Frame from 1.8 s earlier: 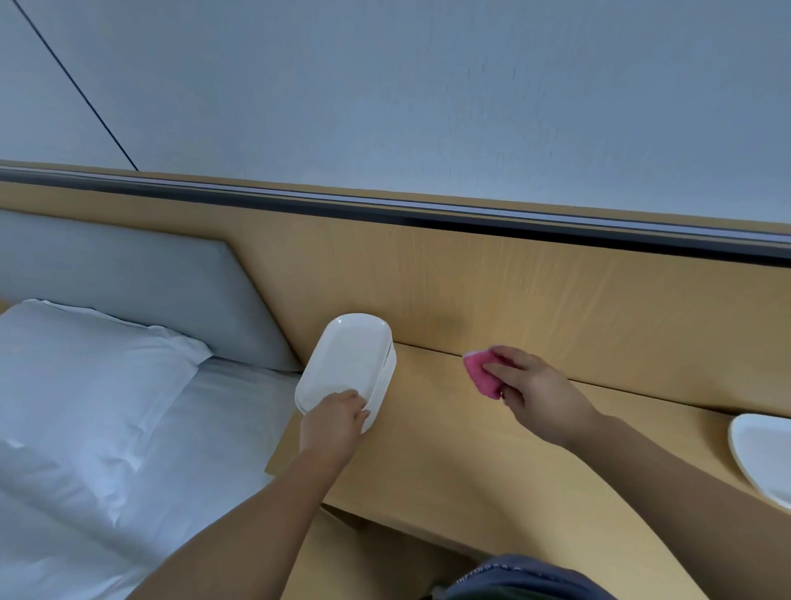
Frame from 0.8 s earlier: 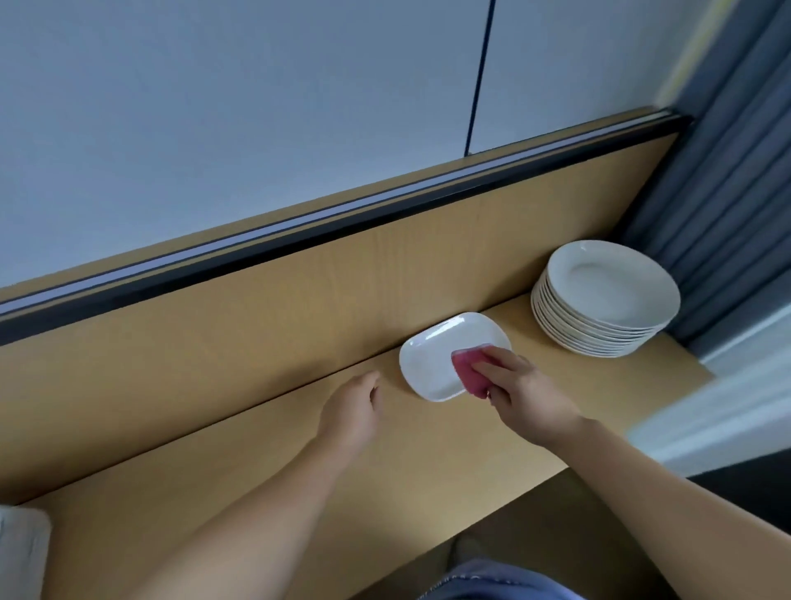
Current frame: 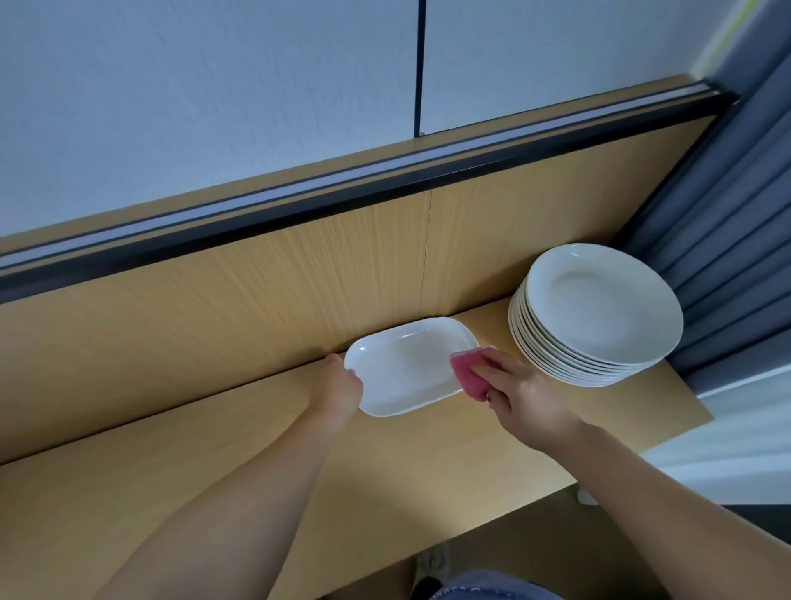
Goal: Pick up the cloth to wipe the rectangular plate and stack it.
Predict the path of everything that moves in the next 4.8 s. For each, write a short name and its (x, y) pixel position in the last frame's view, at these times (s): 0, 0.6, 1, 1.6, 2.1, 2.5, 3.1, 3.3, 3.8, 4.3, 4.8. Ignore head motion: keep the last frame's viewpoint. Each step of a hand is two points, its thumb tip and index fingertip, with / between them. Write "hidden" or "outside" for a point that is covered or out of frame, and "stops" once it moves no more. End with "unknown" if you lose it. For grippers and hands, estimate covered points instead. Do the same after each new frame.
pink cloth: (470, 372) (344, 392) (261, 437) (258, 434) (219, 447) (199, 459) (202, 494) (225, 491) (242, 455) (237, 438) (281, 439)
white rectangular plate: (410, 365) (305, 409) (261, 454) (271, 453) (277, 449) (277, 448) (275, 446) stops
left hand: (347, 372)/(347, 371) (215, 429)/(226, 429) (155, 483)/(164, 489) (200, 527)/(172, 451) (199, 526)/(169, 452) (199, 528)/(176, 454) (196, 524)/(171, 454) (196, 523)/(170, 454) (194, 533)/(186, 476) (195, 575)/(186, 538) (205, 573)/(189, 546)
right hand: (500, 388)/(478, 379) (376, 405)/(352, 400) (292, 452)/(270, 450) (291, 472)/(269, 451) (225, 489)/(207, 439) (214, 509)/(179, 461) (229, 530)/(182, 511) (234, 524)/(211, 512) (283, 477)/(251, 479) (254, 468)/(226, 443) (292, 462)/(270, 439)

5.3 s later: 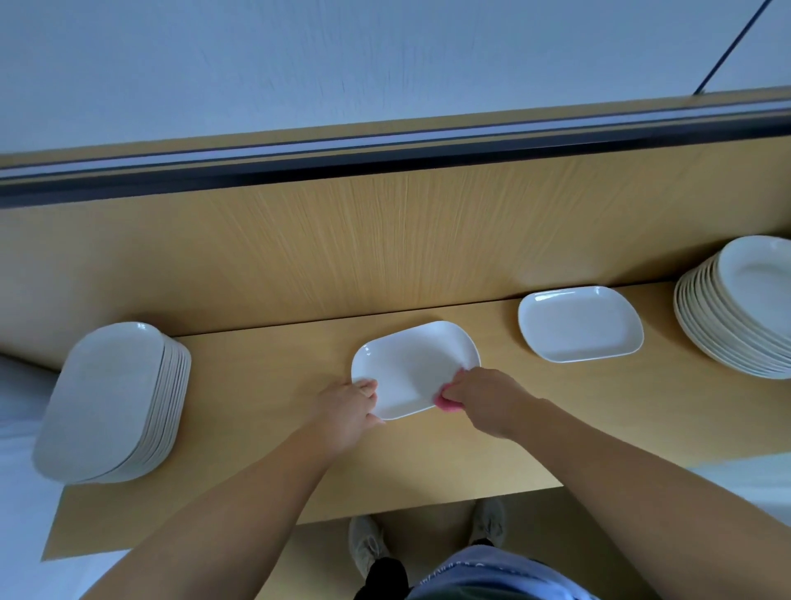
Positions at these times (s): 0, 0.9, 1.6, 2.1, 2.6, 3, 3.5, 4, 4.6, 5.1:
pink cloth: (446, 398) (470, 328) (463, 333) (405, 342) (388, 350) (419, 341) (453, 363) (452, 349) (445, 379) (424, 396)
white rectangular plate: (415, 369) (425, 334) (422, 366) (415, 372) (424, 359) (416, 370) (414, 365) (417, 370) (421, 380) (420, 367)
left hand: (387, 407)/(378, 383) (387, 338)/(379, 335) (382, 342)/(384, 349) (376, 367)/(376, 356) (383, 366)/(377, 356) (379, 371)/(370, 356) (375, 376)/(365, 360) (392, 411)/(390, 356) (401, 427)/(379, 364) (396, 417)/(379, 351)
right hand: (471, 397)/(442, 402) (493, 339)/(470, 326) (483, 346)/(459, 328) (438, 356)/(402, 344) (411, 374)/(386, 347) (424, 347)/(411, 328) (458, 370)/(458, 332) (456, 356)/(446, 331) (445, 406)/(436, 367) (442, 397)/(415, 386)

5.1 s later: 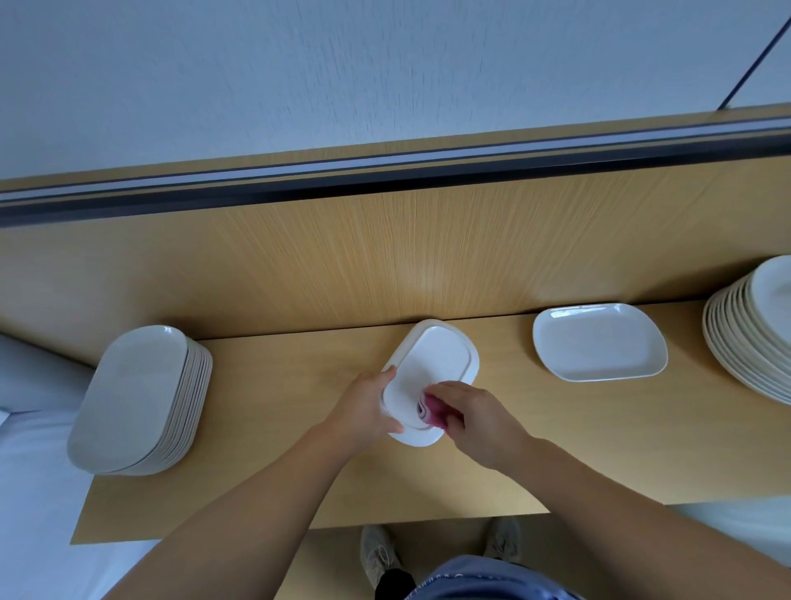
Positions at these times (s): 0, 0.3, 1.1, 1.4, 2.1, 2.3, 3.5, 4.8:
pink cloth: (431, 409) (441, 394) (439, 391) (430, 391) (424, 393) (450, 351) (438, 344) (318, 357)
white rectangular plate: (430, 380) (431, 381) (431, 380) (430, 380) (433, 372) (429, 374) (431, 374) (180, 388)
left hand: (403, 429)/(390, 362) (405, 430)/(389, 364) (404, 427)/(391, 362) (406, 427)/(389, 362) (408, 420)/(393, 358) (408, 423)/(394, 361) (413, 424)/(397, 363) (164, 429)/(165, 399)
right hand: (449, 411)/(422, 399) (457, 399)/(446, 384) (450, 387)/(440, 385) (448, 423)/(436, 402) (472, 436)/(434, 395) (473, 367)/(445, 332) (461, 358)/(428, 335) (358, 361)/(305, 342)

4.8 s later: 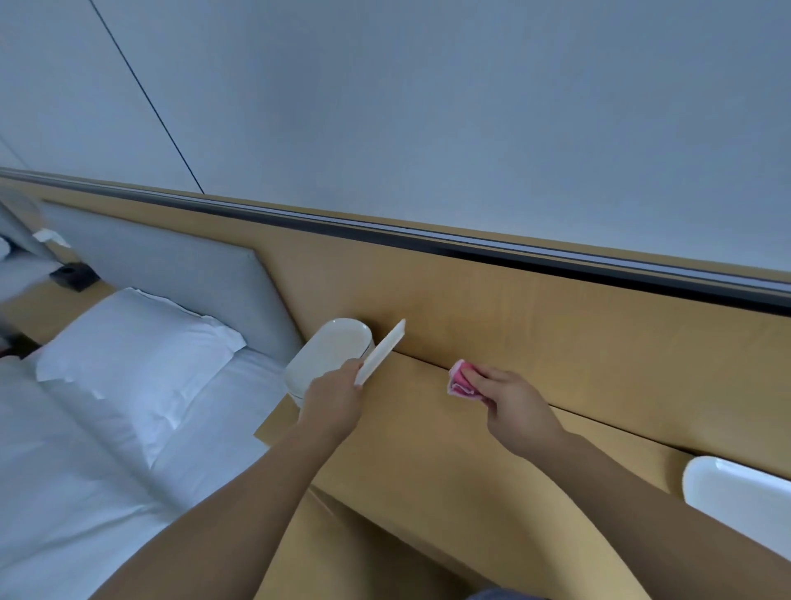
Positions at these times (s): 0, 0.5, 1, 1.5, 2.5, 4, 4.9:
pink cloth: (463, 380) (436, 373) (444, 383) (628, 461) outside (596, 465) (545, 445)
white rectangular plate: (379, 353) (324, 359) stops
white rectangular plate: (744, 501) (744, 501) (744, 501) (744, 501) (786, 525) (559, 484) (559, 474)
left hand: (354, 377)/(360, 360) (320, 382)/(332, 365) (353, 372)/(356, 366) (528, 411)/(512, 413) (680, 487)/(677, 468) (499, 456)/(505, 449) (505, 491)/(512, 422)
right hand: (492, 398)/(459, 365) (463, 396)/(433, 364) (470, 408)/(442, 377) (668, 515)/(621, 458) outside (634, 509)/(594, 464) (536, 486)/(548, 435)

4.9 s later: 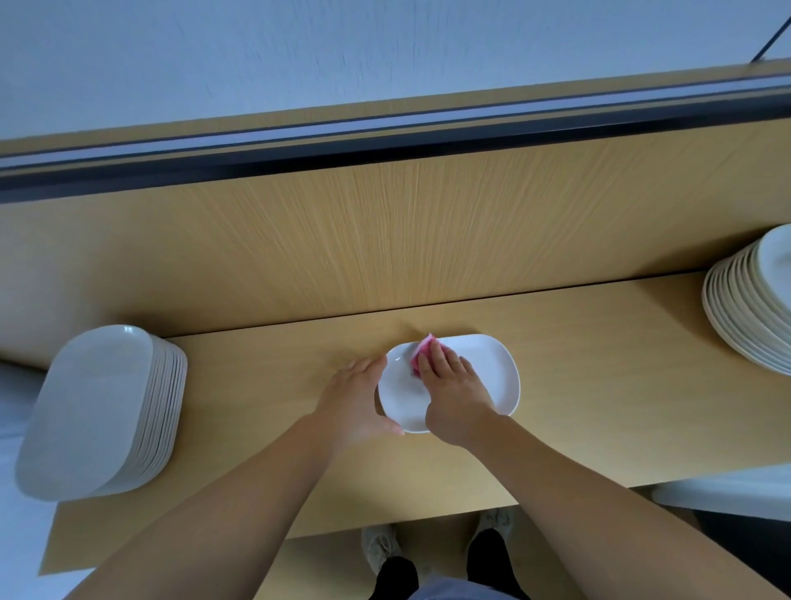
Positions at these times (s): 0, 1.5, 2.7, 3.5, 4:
pink cloth: (423, 355) (449, 363) (500, 397) (544, 339) (528, 347)
white rectangular plate: (449, 382) (446, 381) (444, 381) (461, 349) (452, 363)
left hand: (406, 427)/(384, 349) (398, 459)/(398, 405) (390, 475)/(403, 428) (436, 345)/(427, 349) (423, 343)/(421, 359)
right hand: (430, 399)/(422, 343) (493, 389)/(454, 371) (527, 417)/(497, 398) (581, 357)/(544, 332) (561, 362)/(525, 342)

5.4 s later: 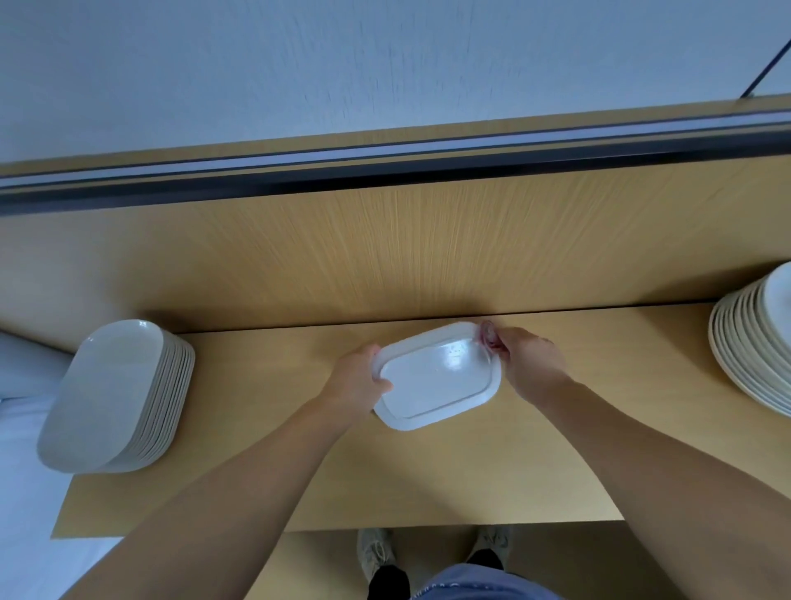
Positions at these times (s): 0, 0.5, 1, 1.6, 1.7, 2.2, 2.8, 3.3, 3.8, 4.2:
pink cloth: (489, 336) (466, 343) (481, 369) (445, 419) (440, 425) (467, 408) (421, 412) (471, 369) (491, 356) (455, 327)
white rectangular plate: (436, 375) (439, 389) (440, 398) (445, 406) (444, 406) (446, 403) (454, 401) (450, 404) (457, 403) (430, 392)
left hand: (388, 382)/(386, 361) (399, 399)/(400, 354) (404, 433)/(397, 366) (420, 452)/(399, 388) (420, 452)/(399, 388) (418, 445)/(403, 374) (420, 444)/(407, 375) (426, 449)/(409, 380) (420, 401)/(412, 374) (405, 402)/(401, 382)
right hand: (507, 352)/(495, 345) (493, 354)/(467, 339) (508, 388)/(483, 359) (457, 468)/(446, 440) (456, 468)/(443, 443) (503, 439)/(466, 409) (451, 445)/(421, 415) (493, 385)/(469, 359) (526, 374)/(495, 358) (489, 345)/(454, 316)

